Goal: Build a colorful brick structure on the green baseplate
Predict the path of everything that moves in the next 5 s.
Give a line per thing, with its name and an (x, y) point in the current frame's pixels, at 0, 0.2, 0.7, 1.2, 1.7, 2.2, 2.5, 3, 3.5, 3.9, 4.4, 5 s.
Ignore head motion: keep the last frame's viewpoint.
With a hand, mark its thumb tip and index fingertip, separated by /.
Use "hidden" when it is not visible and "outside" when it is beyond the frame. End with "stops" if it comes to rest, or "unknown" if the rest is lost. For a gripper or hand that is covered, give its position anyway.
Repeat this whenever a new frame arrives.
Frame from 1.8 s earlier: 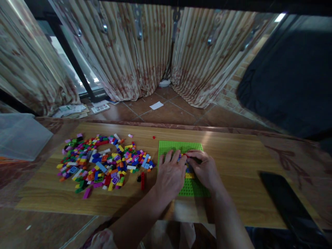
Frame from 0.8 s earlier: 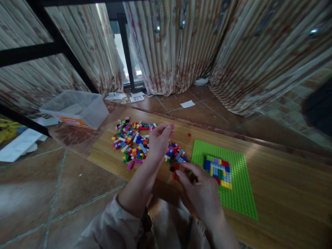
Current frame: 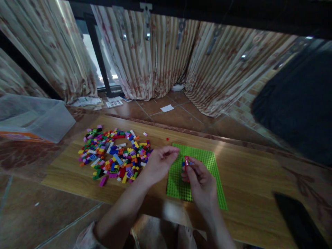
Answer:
long red brick: (187, 163) (191, 167) (205, 168) stops
small black brick: (149, 179) (149, 179) (149, 179) (149, 179) (149, 179) (149, 179) (149, 179) (149, 179) (149, 179) (182, 172) (214, 165) (201, 167)
left hand: (178, 155)/(182, 153) (191, 164)/(195, 160) (193, 165)/(198, 163) (186, 166)/(190, 160) (185, 168)/(189, 161) (185, 168)/(189, 162) (185, 168)/(189, 160) (158, 141)/(161, 136) (140, 132)/(140, 130) (146, 135)/(147, 133) (177, 156)/(182, 151) (197, 168)/(202, 168)
right hand: (188, 166)/(188, 160) (193, 169)/(191, 162) (206, 171)/(204, 172) (206, 168)/(206, 169) (206, 167)/(204, 166) (204, 167)/(203, 166) (204, 167)/(203, 166) (211, 165)/(208, 164) (145, 188)/(143, 183) (145, 179)/(142, 177) (217, 165)/(215, 162) (210, 168)/(208, 167)

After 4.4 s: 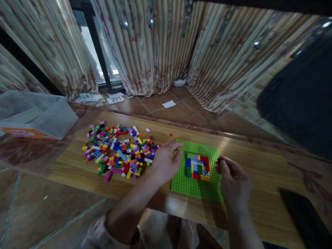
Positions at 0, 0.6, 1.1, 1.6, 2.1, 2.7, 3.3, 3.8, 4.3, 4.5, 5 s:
small black brick: (219, 160) (202, 163) (202, 168) (202, 165) (195, 159) (194, 159) (194, 159) (196, 159) (203, 161) (210, 159) (207, 158)
left hand: (181, 152)/(186, 147) (201, 163)/(206, 164) (203, 169)/(207, 172) (203, 166)/(207, 169) (195, 160)/(199, 160) (195, 161)/(200, 161) (195, 161)/(199, 161) (196, 159)/(202, 158) (201, 163)/(206, 154) (200, 159)/(203, 151) (190, 156)/(191, 150)
right hand: (221, 161)/(219, 158) (214, 164)/(212, 163) (208, 163)/(206, 163) (214, 166)/(213, 164) (209, 170)/(207, 167) (208, 168)/(207, 168) (207, 168)/(207, 167) (212, 166)/(213, 163) (210, 166)/(203, 160) (214, 162)/(210, 159) (208, 157)/(207, 155)

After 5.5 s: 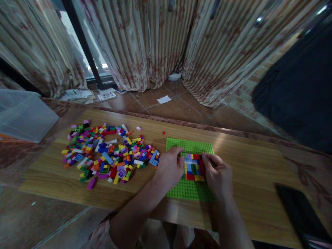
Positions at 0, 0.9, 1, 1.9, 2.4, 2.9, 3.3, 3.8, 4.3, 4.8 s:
long light blue brick: (154, 157) (154, 157) (154, 157) (154, 157) (151, 159) (195, 161) (192, 162) (200, 163) (200, 164) (196, 165)
left hand: (182, 158)/(185, 151) (180, 157)/(184, 150) (180, 157)/(184, 149) (131, 130)/(131, 127) (137, 132)/(138, 129) (167, 148)/(172, 146) (185, 165)/(191, 157) (194, 174)/(198, 164) (194, 174)/(197, 164) (181, 161)/(185, 154)
right hand: (203, 156)/(200, 156) (206, 155)/(202, 153) (210, 155)/(206, 151) (158, 171)/(156, 165) (152, 166)/(149, 161) (198, 163)/(197, 161) (200, 163)/(198, 161) (207, 160)/(205, 158) (202, 159)/(202, 158) (204, 160)/(203, 159)

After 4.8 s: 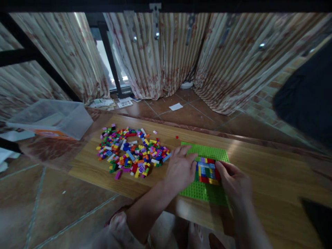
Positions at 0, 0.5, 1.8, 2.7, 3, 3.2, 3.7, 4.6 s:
long light blue brick: (167, 158) (167, 158) (189, 157) (188, 163) (186, 164) (182, 165) (174, 163) (170, 166)
tiny yellow brick: hidden hidden (188, 152) (190, 158) (191, 160) (188, 162) (179, 159) hidden
left hand: (194, 162)/(198, 156) (158, 140)/(162, 135) (188, 155)/(191, 153) (193, 158)/(194, 156) (193, 156)/(190, 154) (190, 155)/(188, 154) (178, 147)/(180, 154) (168, 151)/(174, 150)
right hand: (217, 163)/(216, 164) (183, 169)/(182, 165) (182, 161)/(188, 149) (194, 162)/(198, 156) (194, 163)/(198, 157) (190, 164)/(194, 158) (182, 161)/(182, 157) (174, 164)/(174, 160)

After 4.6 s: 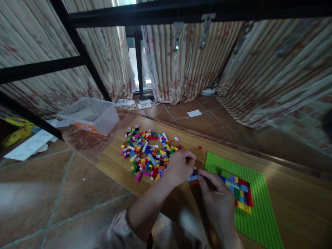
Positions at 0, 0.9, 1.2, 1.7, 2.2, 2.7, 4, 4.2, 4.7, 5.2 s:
tiny red brick: (200, 147) (200, 147) (201, 147) (215, 156) (241, 182) (241, 183) hidden hidden hidden hidden
left hand: (192, 161)/(199, 161) (192, 154)/(196, 151) (199, 148)/(203, 143) (215, 159)/(220, 159) (238, 184)/(245, 186) (239, 183)/(244, 183) (241, 187)/(243, 187) (240, 188)/(243, 187) (228, 170)/(235, 165) (161, 133)/(159, 131)
right hand: (199, 177)/(198, 172) (210, 182)/(203, 177) (224, 189)/(217, 184) (271, 194)/(266, 188) (301, 201)/(299, 197) (291, 196)/(290, 193) (259, 194)/(250, 187) (259, 195)/(250, 187) (269, 192)/(265, 187) (203, 183)/(199, 179)

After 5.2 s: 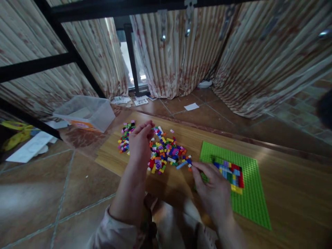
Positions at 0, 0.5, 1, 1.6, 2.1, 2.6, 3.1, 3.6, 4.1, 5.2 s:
square light purple brick: (158, 165) (158, 165) (158, 165) (159, 166) (175, 164) (198, 159) (209, 162) (227, 165) stops
left hand: (153, 125)/(152, 123) (147, 125)/(147, 122) (145, 125)/(146, 122) (148, 125)/(147, 123) (149, 125)/(148, 123) (194, 151)/(197, 151) (207, 165)/(215, 158) (220, 171)/(227, 163) (226, 177)/(227, 170) (227, 179)/(228, 172)
right hand: (196, 169)/(191, 166) (162, 175)/(163, 166) (175, 168)/(173, 163) (160, 168)/(160, 163) (173, 168)/(176, 163) (197, 161)/(198, 158) (212, 170)/(209, 162) (233, 171)/(230, 167) (232, 169)/(228, 164) (231, 163)/(235, 162)

